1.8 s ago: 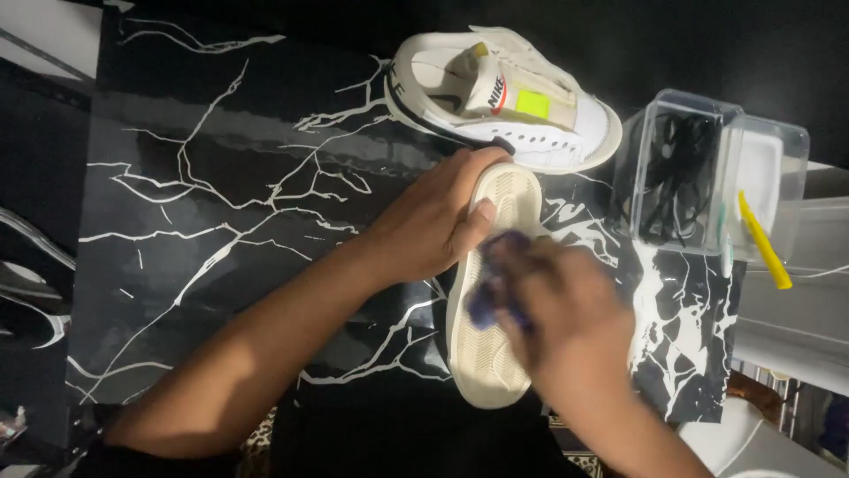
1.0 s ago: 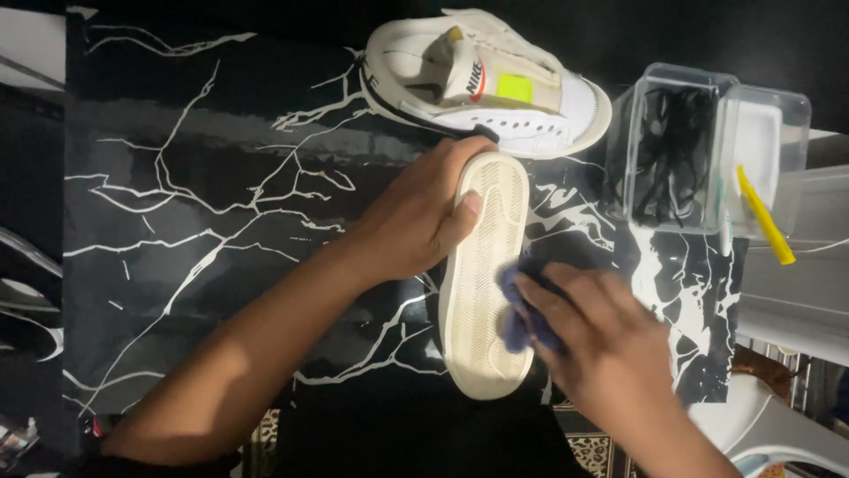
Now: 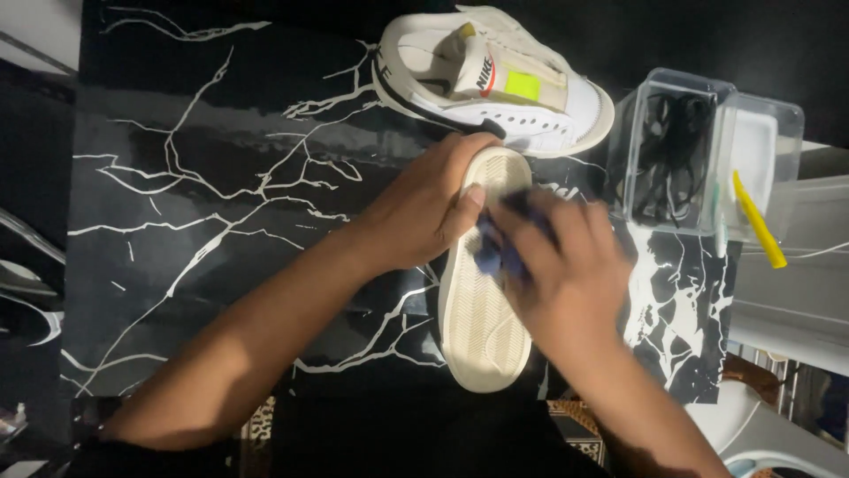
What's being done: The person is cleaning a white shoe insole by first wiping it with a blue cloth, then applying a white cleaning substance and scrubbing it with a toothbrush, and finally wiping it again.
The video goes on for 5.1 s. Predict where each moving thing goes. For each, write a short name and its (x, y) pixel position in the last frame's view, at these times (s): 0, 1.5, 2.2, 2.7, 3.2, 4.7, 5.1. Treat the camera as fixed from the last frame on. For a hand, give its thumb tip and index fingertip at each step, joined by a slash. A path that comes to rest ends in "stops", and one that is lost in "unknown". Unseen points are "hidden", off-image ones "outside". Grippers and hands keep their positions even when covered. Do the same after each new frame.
dark blue cloth: (509, 239) (503, 249) (504, 264) (506, 269) (497, 272) (511, 293) (537, 306)
right hand: (495, 229)/(498, 205) (492, 245)/(508, 226) (479, 277)/(481, 244) (490, 281)/(490, 252) (474, 290)/(480, 255) (477, 304)/(492, 286) (521, 319)/(524, 303)

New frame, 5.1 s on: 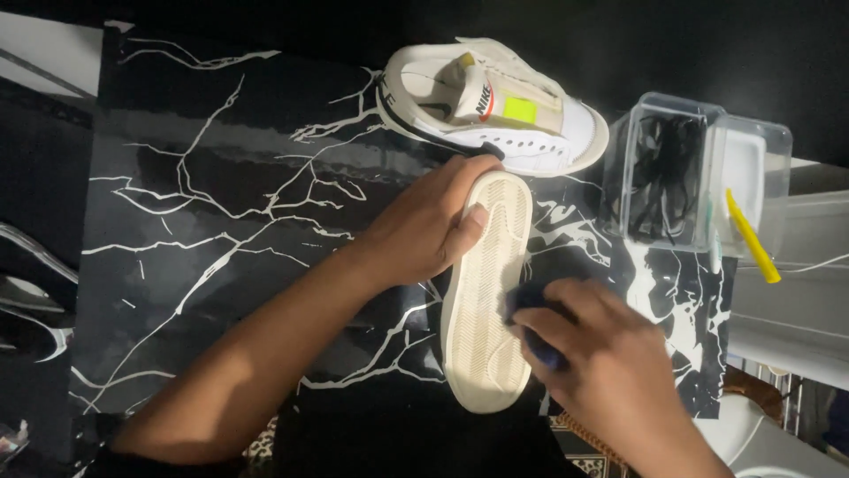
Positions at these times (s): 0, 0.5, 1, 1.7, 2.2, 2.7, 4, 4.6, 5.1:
dark blue cloth: (537, 323) (564, 278) (489, 277) (546, 269) (502, 269) (608, 314) (584, 319) (633, 296) (638, 299)
right hand: (522, 335)/(524, 320) (541, 288)/(547, 267) (475, 294)/(477, 276) (515, 287)/(517, 248) (480, 280)/(492, 240) (640, 318)/(690, 287) (630, 321)/(660, 285) (598, 321)/(642, 276) (617, 332)/(681, 300)

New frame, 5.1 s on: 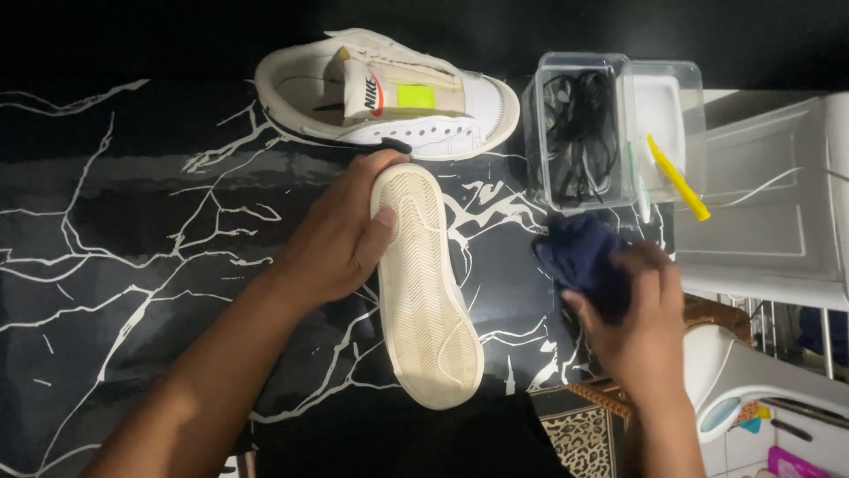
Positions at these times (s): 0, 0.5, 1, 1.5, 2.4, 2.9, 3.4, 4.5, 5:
dark blue cloth: (584, 262) (596, 298) (600, 260) (592, 264) stops
white and green toothbrush: (638, 183) (638, 183) (638, 183) (642, 180) (676, 185) (675, 207) (675, 200) (589, 142) (612, 140)
right hand: (566, 300)/(619, 256) (637, 286)/(630, 278) (593, 260)/(651, 225) (628, 213)/(650, 189) (708, 216)/(703, 218) (714, 255)/(684, 266) (712, 252)/(701, 259) (643, 192)/(625, 195) (661, 192)/(645, 212)

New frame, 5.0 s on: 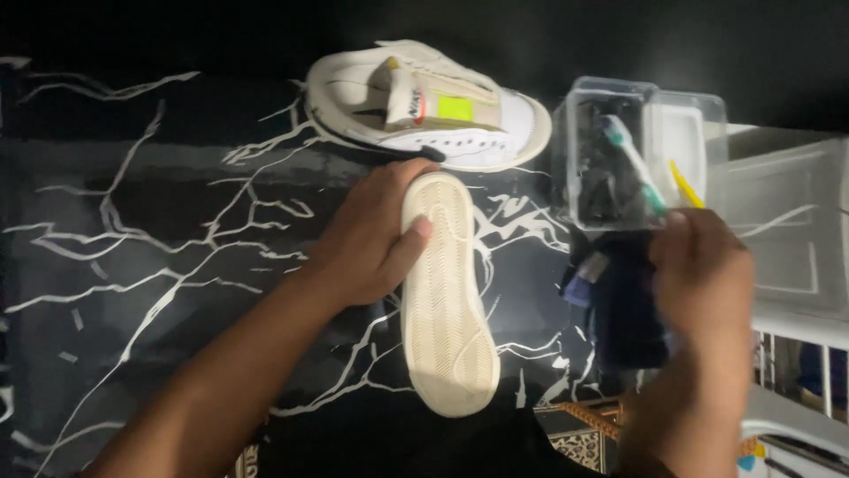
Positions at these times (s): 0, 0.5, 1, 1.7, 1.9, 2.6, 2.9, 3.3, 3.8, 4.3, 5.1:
white sneaker with cream rubber sole: (444, 292) (439, 293) (427, 293) (436, 290) (429, 288) (434, 286) (435, 284) stops
white and green toothbrush: (637, 166) (664, 197) (465, 325) (470, 322) (467, 320) (491, 325) (502, 325) (492, 327) (482, 335) (479, 332) (498, 333)
right hand: (682, 220)/(663, 238) (696, 233)/(657, 254) (505, 325)/(503, 329) (514, 321)/(509, 325) (509, 320)/(506, 331) (538, 328)/(533, 329) (550, 333)/(545, 335) (536, 331)/(535, 336) (527, 343)/(522, 341) (520, 337)/(520, 343) (539, 342)/(541, 336)

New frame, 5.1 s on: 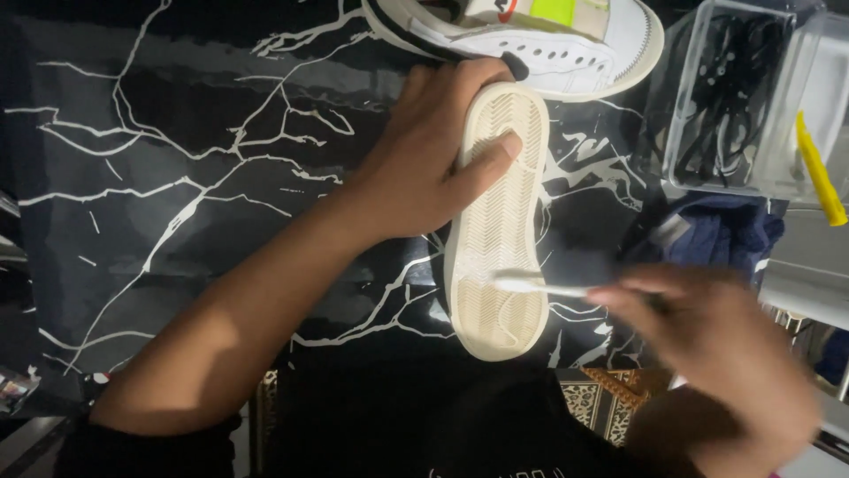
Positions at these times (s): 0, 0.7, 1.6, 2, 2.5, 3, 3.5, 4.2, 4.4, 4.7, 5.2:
white and green toothbrush: (549, 288) (552, 291) (517, 298) (520, 297) (493, 299) (557, 290) (578, 283) (534, 280) (568, 295) (554, 294) (526, 302)
right hand: (597, 304)/(596, 297) (606, 306)/(597, 298) (567, 300)/(571, 310) (574, 299)/(583, 318) (533, 314)/(542, 306) (612, 307)/(605, 295) (629, 305)/(626, 296) (591, 292)/(583, 302) (615, 316)/(617, 300) (604, 314)/(611, 303) (576, 313)/(583, 318)

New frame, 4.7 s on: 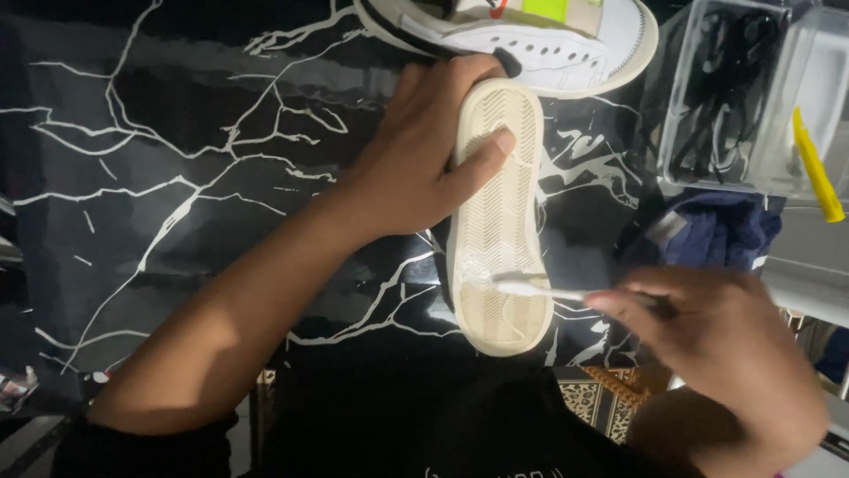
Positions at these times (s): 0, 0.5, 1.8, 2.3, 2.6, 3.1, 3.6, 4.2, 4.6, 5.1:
white sneaker with cream rubber sole: (497, 216) (495, 218) (515, 223) (510, 224) (514, 223) (508, 220) (508, 220) (505, 218) (505, 216) (498, 219)
white and green toothbrush: (550, 292) (523, 300) (771, 171) stops
yellow brush: (817, 166) (817, 166) (806, 132) outside outside outside outside (811, 102) (756, 86) (825, 110)
left hand: (501, 146)/(495, 76) (502, 142)/(495, 76) (505, 154)/(516, 71) (498, 149)/(515, 80) (499, 134)/(518, 71) (483, 130)/(499, 59) (489, 137)/(490, 79) (480, 136)/(497, 70) (482, 131)/(496, 67) (484, 116)/(505, 59)
right hand: (600, 311)/(607, 300) (571, 311)/(579, 316) (784, 138)/(818, 138) outside outside/(845, 180) outside outside (835, 170)/(829, 152) (796, 127)/(782, 126) (839, 167)/(821, 148)

